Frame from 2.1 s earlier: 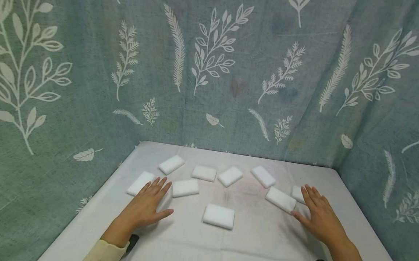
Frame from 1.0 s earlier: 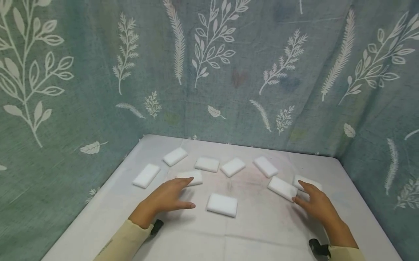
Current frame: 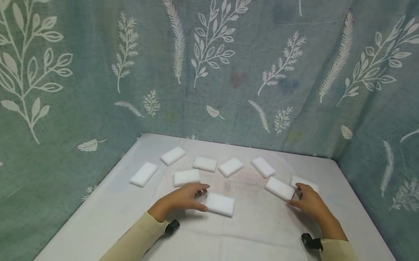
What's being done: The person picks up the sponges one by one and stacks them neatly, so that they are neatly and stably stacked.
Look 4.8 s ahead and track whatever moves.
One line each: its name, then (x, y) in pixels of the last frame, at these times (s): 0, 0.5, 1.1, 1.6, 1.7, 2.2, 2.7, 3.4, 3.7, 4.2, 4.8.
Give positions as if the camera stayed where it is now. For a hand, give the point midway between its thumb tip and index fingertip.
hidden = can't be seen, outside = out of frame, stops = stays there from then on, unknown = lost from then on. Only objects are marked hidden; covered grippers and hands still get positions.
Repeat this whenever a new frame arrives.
white rectangular sponge: (280, 188) (280, 188) (280, 187) (280, 187) (280, 187) (278, 187) (273, 187) (264, 187) (260, 187) (253, 189) (243, 193)
right hand: (284, 193) (283, 194) (282, 193) (282, 192) (282, 192) (281, 193) (276, 192) (266, 191) (262, 191) (255, 192) (246, 196)

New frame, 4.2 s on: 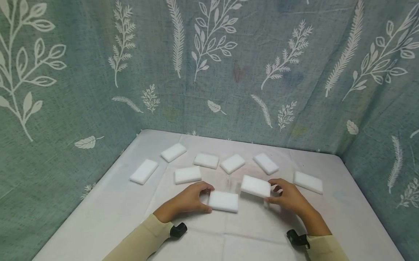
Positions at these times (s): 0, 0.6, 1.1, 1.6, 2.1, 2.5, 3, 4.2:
white rectangular sponge: (256, 187) (246, 191) (239, 193) (229, 195) (225, 196) stops
right hand: (258, 190) (249, 194) (242, 195) (232, 197) (229, 198) stops

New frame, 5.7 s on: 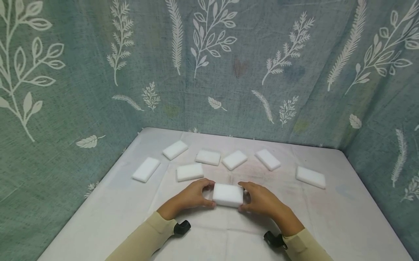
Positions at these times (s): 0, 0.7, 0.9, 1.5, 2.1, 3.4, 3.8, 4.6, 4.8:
white rectangular sponge: (268, 159) (268, 159) (268, 159) (268, 159) (267, 160) (267, 160) (268, 161) (263, 165) (262, 166)
right hand: (231, 195) (244, 187) (249, 181) (259, 170) (265, 161) (265, 163) (266, 165) (262, 167) (261, 168)

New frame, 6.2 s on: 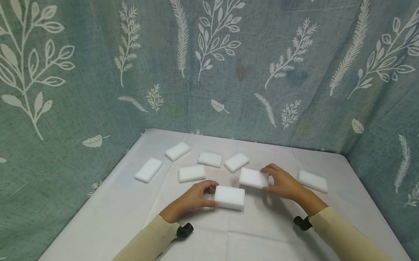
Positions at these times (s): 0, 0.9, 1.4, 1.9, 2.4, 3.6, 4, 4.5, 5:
white rectangular sponge: (254, 178) (248, 181) (242, 184) (237, 188) (233, 190) stops
right hand: (252, 179) (247, 182) (242, 186) (238, 189) (233, 192) (230, 194) stops

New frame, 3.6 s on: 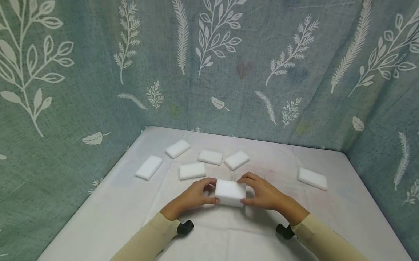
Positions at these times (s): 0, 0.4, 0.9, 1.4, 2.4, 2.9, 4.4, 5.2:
right hand: (230, 192) (231, 192) (230, 192) (230, 192) (255, 189) (270, 188) (306, 178) (310, 180)

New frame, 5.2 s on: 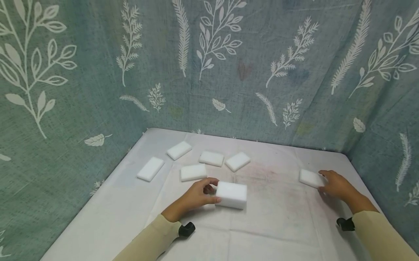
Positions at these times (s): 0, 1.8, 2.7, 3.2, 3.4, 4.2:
white rectangular sponge: (312, 179) (294, 175) (280, 178) (273, 179) (270, 181) (262, 181)
right hand: (311, 181) (289, 175) (276, 179) (268, 181) (265, 182) (258, 182)

